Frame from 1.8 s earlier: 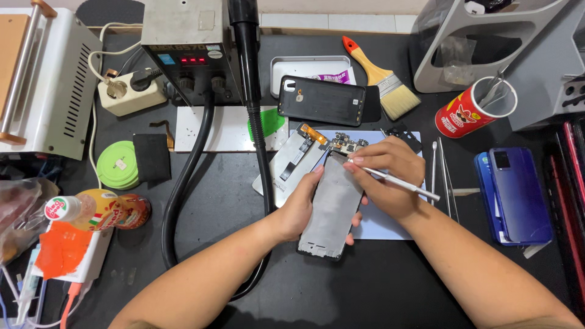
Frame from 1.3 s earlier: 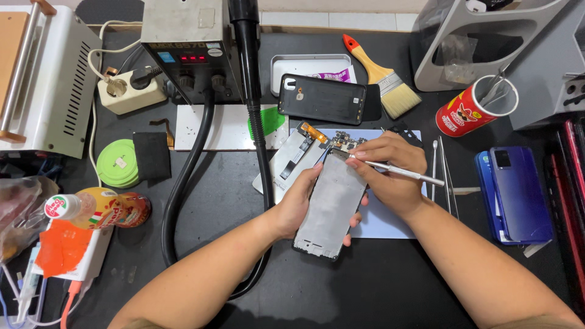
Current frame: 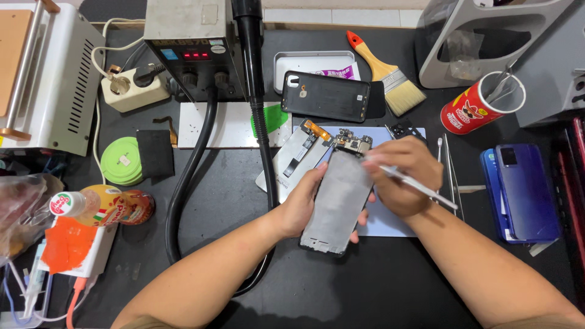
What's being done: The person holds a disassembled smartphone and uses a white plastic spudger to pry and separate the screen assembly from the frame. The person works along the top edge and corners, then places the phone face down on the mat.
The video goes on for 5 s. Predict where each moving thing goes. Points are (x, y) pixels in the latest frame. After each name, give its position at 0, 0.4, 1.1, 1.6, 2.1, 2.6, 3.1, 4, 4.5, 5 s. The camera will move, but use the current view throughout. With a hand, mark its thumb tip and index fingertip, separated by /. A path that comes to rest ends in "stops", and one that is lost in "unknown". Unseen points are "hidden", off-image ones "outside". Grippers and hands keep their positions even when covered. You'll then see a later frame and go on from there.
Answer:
phone frame with gray metal plate: (336, 204) (326, 186) (324, 183) (327, 189) (324, 194) (328, 194) (330, 197) stops
thin silver-white pry tool: (408, 181) (416, 155) (394, 174) (388, 183) (386, 192) (385, 187) (377, 193) (376, 195) stops
left hand: (324, 161)/(369, 177) (299, 145)/(352, 154) (297, 149)/(355, 159) (296, 151)/(351, 158) (293, 152)/(352, 165) (293, 161)/(338, 159) (287, 166)/(331, 159) stops
right hand: (367, 162)/(381, 158) (387, 135)/(394, 131) (361, 154)/(373, 151) (357, 161)/(366, 157) (351, 169)/(362, 163) (350, 162)/(361, 159) (344, 168)/(354, 163) (343, 170)/(350, 166) (346, 171)/(351, 166) (345, 174)/(354, 171)

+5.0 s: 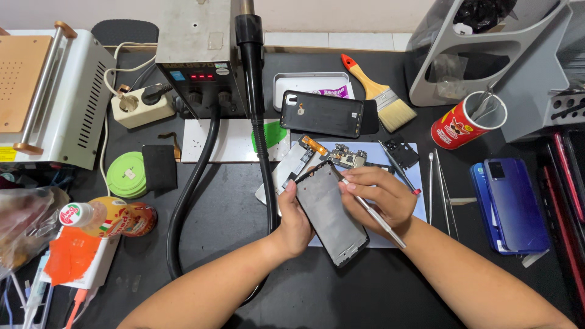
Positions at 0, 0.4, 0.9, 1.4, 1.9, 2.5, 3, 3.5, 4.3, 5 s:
thin silver-white pry tool: (373, 212) (373, 213) (373, 214) (372, 216) (373, 217) (371, 216) (374, 216) (370, 217) (376, 189) (372, 191)
left hand: (289, 180)/(329, 174) (289, 180)/(327, 174) (292, 182)/(326, 174) (288, 181)/(322, 173) (289, 182)/(323, 174) (289, 183)/(331, 179) (294, 188)/(331, 180) (286, 182)/(325, 174) (297, 185)/(334, 178) (307, 188)/(337, 186)
right hand: (342, 189)/(350, 185) (342, 187)/(350, 184) (343, 189)/(350, 186) (340, 189)/(349, 187) (340, 191)/(350, 187) (340, 190)/(349, 185) (341, 186)/(348, 185) (338, 189)/(346, 186) (341, 175)/(365, 183) (339, 175)/(363, 184)

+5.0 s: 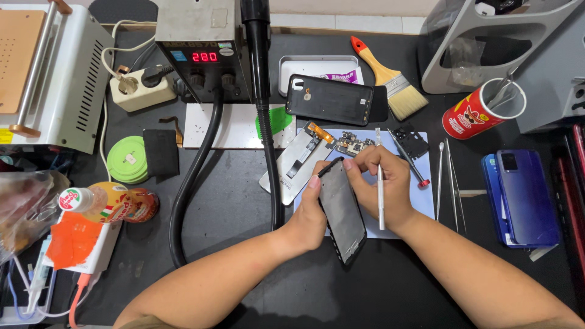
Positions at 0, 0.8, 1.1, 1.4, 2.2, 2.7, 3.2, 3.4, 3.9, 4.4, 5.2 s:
phone frame with gray metal plate: (342, 210) (343, 211) (342, 212) (340, 208) (341, 210) (329, 201) (323, 193) (335, 200) (351, 233) (351, 240) (345, 240)
thin silver-white pry tool: (380, 180) (378, 180) (377, 180) (376, 179) (375, 181) (385, 174) (416, 213) (438, 204) (388, 252) (375, 263) (336, 220)
left hand: (313, 176)/(344, 174) (313, 176)/(343, 174) (313, 177)/(343, 173) (308, 172)/(339, 170) (311, 175)/(342, 173) (288, 159)/(337, 171) (280, 161)/(316, 152) (292, 184)/(314, 163) (323, 228)/(295, 186) (324, 256)/(337, 236) (325, 257)/(333, 238)
right hand: (347, 163)/(371, 173) (347, 162)/(371, 173) (347, 164)/(370, 173) (346, 167)/(368, 173) (345, 166)/(368, 175) (358, 164)/(372, 125) (424, 179)/(408, 158) (400, 237)/(392, 215) (369, 257)/(372, 253) (362, 262)/(366, 261) (347, 226)/(337, 216)

